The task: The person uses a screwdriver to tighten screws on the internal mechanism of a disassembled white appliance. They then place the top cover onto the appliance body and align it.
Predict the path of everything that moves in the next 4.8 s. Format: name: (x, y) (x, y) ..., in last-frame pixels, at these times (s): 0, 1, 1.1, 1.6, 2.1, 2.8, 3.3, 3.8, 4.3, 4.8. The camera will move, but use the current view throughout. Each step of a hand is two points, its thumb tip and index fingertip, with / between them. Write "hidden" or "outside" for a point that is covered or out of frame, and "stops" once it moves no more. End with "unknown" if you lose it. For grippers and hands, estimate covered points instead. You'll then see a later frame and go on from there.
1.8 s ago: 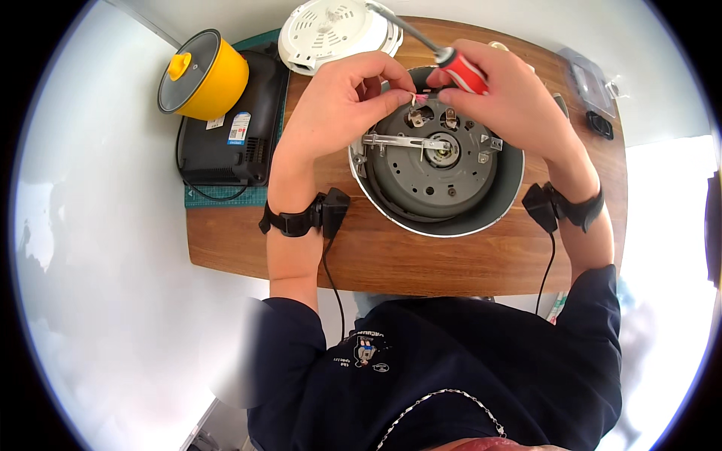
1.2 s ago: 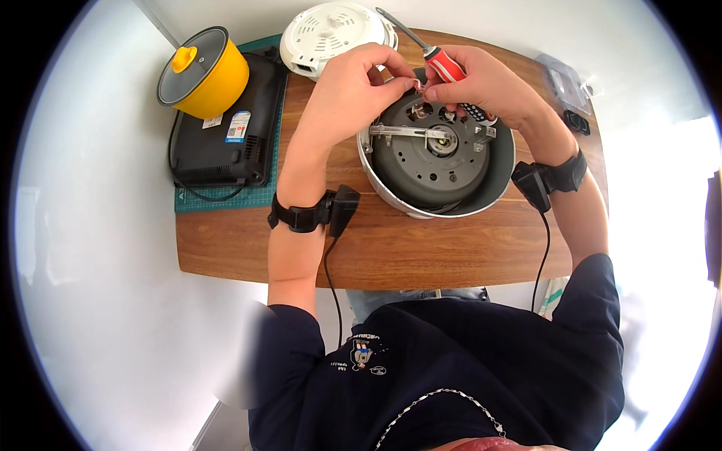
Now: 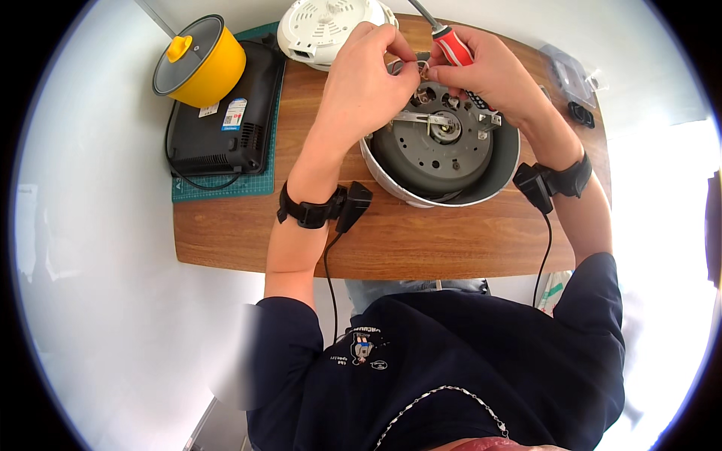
screwdriver with stars-and-stripes handle: (448, 41) (447, 46) (443, 48) (437, 65) stops
red and white wires with ring terminals: (422, 70) (424, 76) (424, 77) (425, 89) (426, 85) (410, 89) stops
left hand: (411, 65)/(403, 60) (414, 77)/(419, 66) (413, 78)/(417, 68) (421, 86)/(417, 77) (419, 89)/(415, 77) (412, 98)/(404, 86) (415, 96)/(417, 77) (414, 98)/(418, 80) (415, 102)/(412, 82) (415, 101)/(415, 86)
right hand: (428, 74)/(433, 63) (432, 78)/(440, 64) (431, 80)/(442, 65) (434, 93)/(437, 69) (435, 88)/(439, 69) (433, 89)/(435, 66) (441, 82)/(448, 71) (441, 84)/(448, 73) (439, 86)/(446, 70) (441, 88)/(443, 70)

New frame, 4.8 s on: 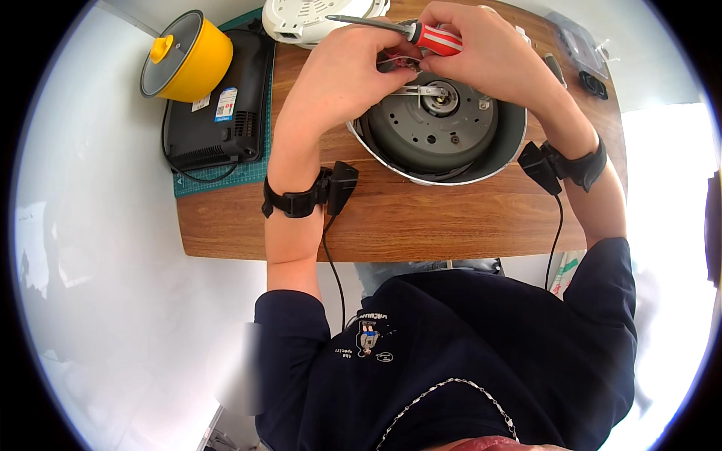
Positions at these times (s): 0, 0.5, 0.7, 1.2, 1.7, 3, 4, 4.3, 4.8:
screwdriver with stars-and-stripes handle: (425, 35) (499, 7) (584, 21) (553, 52) (551, 55) (524, 60) (527, 49) (535, 42) (560, 22)
red and white wires with ring terminals: (398, 60) (393, 65) (389, 65) (386, 75) (383, 77) (390, 75) (390, 74) (393, 74) (401, 68)
left hand: (406, 73)/(406, 57) (399, 76)/(403, 59) (396, 79)/(402, 62) (383, 91)/(398, 68) (380, 94)/(399, 69) (387, 91)/(406, 68) (388, 89)/(406, 67) (389, 88)/(408, 67) (394, 81)/(407, 60)
right hand: (432, 56)/(434, 37) (480, 13)/(490, 11) (551, 16)/(554, 18) (546, 58)/(550, 59) (544, 68)/(550, 66) (533, 73)/(528, 60) (523, 62)/(528, 53) (526, 53)/(533, 49) (539, 27)/(540, 22)

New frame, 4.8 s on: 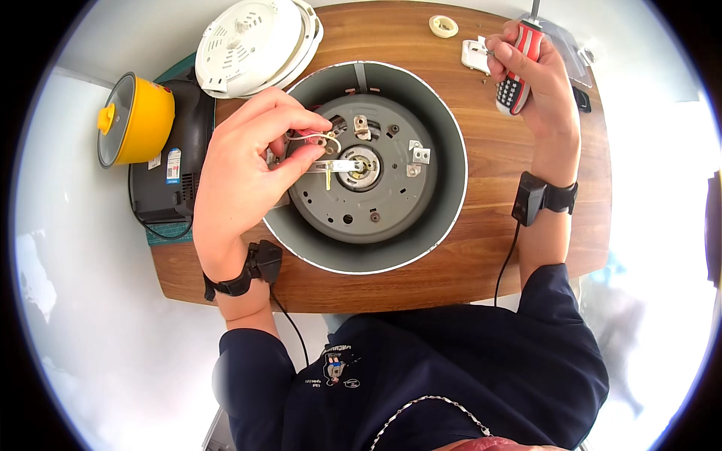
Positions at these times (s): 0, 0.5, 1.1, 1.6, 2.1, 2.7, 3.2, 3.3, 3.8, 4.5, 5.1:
screwdriver with stars-and-stripes handle: (529, 36) (550, 67) (468, 112) (460, 154) (459, 140) (434, 161) (410, 107) (407, 105) (413, 74) (394, 78) (391, 77)
red and white wires with ring terminals: (315, 138) (307, 156) (307, 156) (307, 156) (307, 156) (307, 156) (307, 156) (307, 156) (307, 156) (310, 138) (309, 142)
small metal screw: (491, 52) hidden hidden (253, 161) hidden hidden hidden (211, 138) (245, 15) (221, 40) (225, 42)
left hand: (311, 152)/(322, 126) (343, 174)/(329, 128) (365, 165)/(342, 159) (243, 174)/(208, 140) (275, 138)/(255, 135) (297, 184)/(259, 173) (229, 180)/(180, 151) (237, 182)/(188, 137) (316, 124)/(307, 84) (327, 127)/(332, 118) (309, 129)/(315, 121)
right hand: (501, 45)/(503, 37) (517, 97)/(515, 72) (409, 151)/(395, 125) (405, 189)/(436, 124) (414, 162)/(446, 112) (393, 219)/(413, 129) (410, 147)/(418, 86) (406, 148)/(415, 84) (403, 119)/(414, 60) (393, 120)/(403, 67) (390, 118)/(400, 65)

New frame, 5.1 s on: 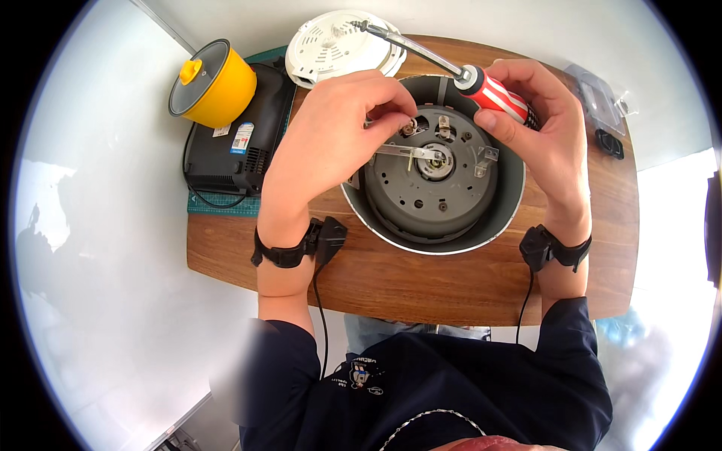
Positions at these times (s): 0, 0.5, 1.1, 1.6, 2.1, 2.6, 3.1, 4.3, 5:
screwdriver with stars-and-stripes handle: (477, 85) (487, 84) (500, 107) (493, 120) (490, 129) (487, 127) (487, 122) stops
red and white wires with ring terminals: (404, 123) (403, 120) (386, 105) (378, 104) (381, 100) (382, 97) (387, 91) (391, 86) (393, 87)
small metal screw: (357, 24) (364, 30) (398, 87) (395, 108) (394, 108) (394, 105) (397, 97) (401, 90) (402, 91)
left hand: (400, 119)/(405, 113) (399, 118)/(399, 112) (382, 102)/(380, 96) (377, 98)/(377, 94) (383, 93)/(381, 90) (386, 91)/(383, 88) (388, 86)/(386, 84) (395, 79)/(390, 77) (396, 81)/(390, 78)
right hand: (474, 115)/(483, 79) (488, 114)/(496, 80) (516, 131)/(519, 101) (515, 141)/(516, 113) (517, 148)/(519, 123) (512, 143)/(514, 122) (512, 141)/(515, 121) (510, 137)/(513, 117) (504, 138)/(511, 120)

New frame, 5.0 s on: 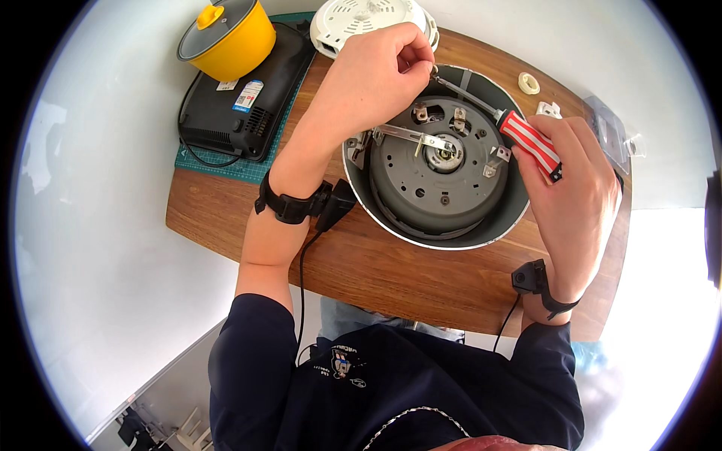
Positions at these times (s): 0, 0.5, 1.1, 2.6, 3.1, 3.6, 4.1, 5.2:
screwdriver with stars-and-stripes handle: (512, 124) (512, 124) (508, 117) (450, 62) (442, 71) (412, 77) (410, 67) (433, 51)
red and white wires with ring terminals: (433, 69) (437, 71) (426, 62) (430, 78) (428, 101) (425, 102) (415, 93) (419, 92)
small metal screw: (434, 77) (436, 79) (436, 69) hidden hidden hidden (388, 133) (414, 126)
left hand: (428, 67)/(422, 62) (433, 69)/(429, 64) (433, 72)/(431, 58) (428, 74)/(430, 70) (426, 97)/(431, 97) (419, 94)/(428, 98) (418, 112)/(429, 93) (427, 112)/(431, 98)
right hand: (526, 147)/(538, 132) (531, 148)/(539, 129) (527, 150)/(536, 121) (466, 38)/outside (452, 43)/outside (420, 55)/outside (412, 5)/outside outside

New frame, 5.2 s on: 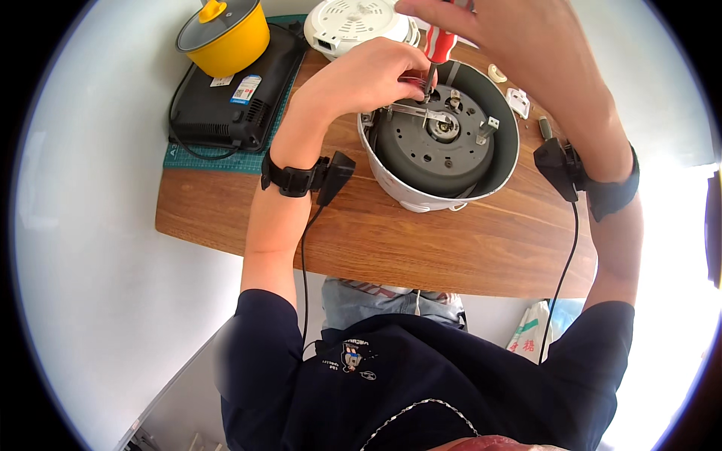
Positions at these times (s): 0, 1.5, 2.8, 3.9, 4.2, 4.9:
screwdriver with stars-and-stripes handle: (440, 43) (458, 57) (452, 59) (448, 60) (520, 33) (487, 64)
left hand: (421, 96)/(423, 85) (412, 85)/(424, 87) (420, 92)/(430, 81) (418, 92)/(425, 83) (406, 57)/(416, 49) (401, 60)/(415, 54)
right hand: (447, 1)/outside (495, 28)/outside (449, 0)/outside (448, 1)/outside (601, 11)/outside (511, 64)/(520, 39)

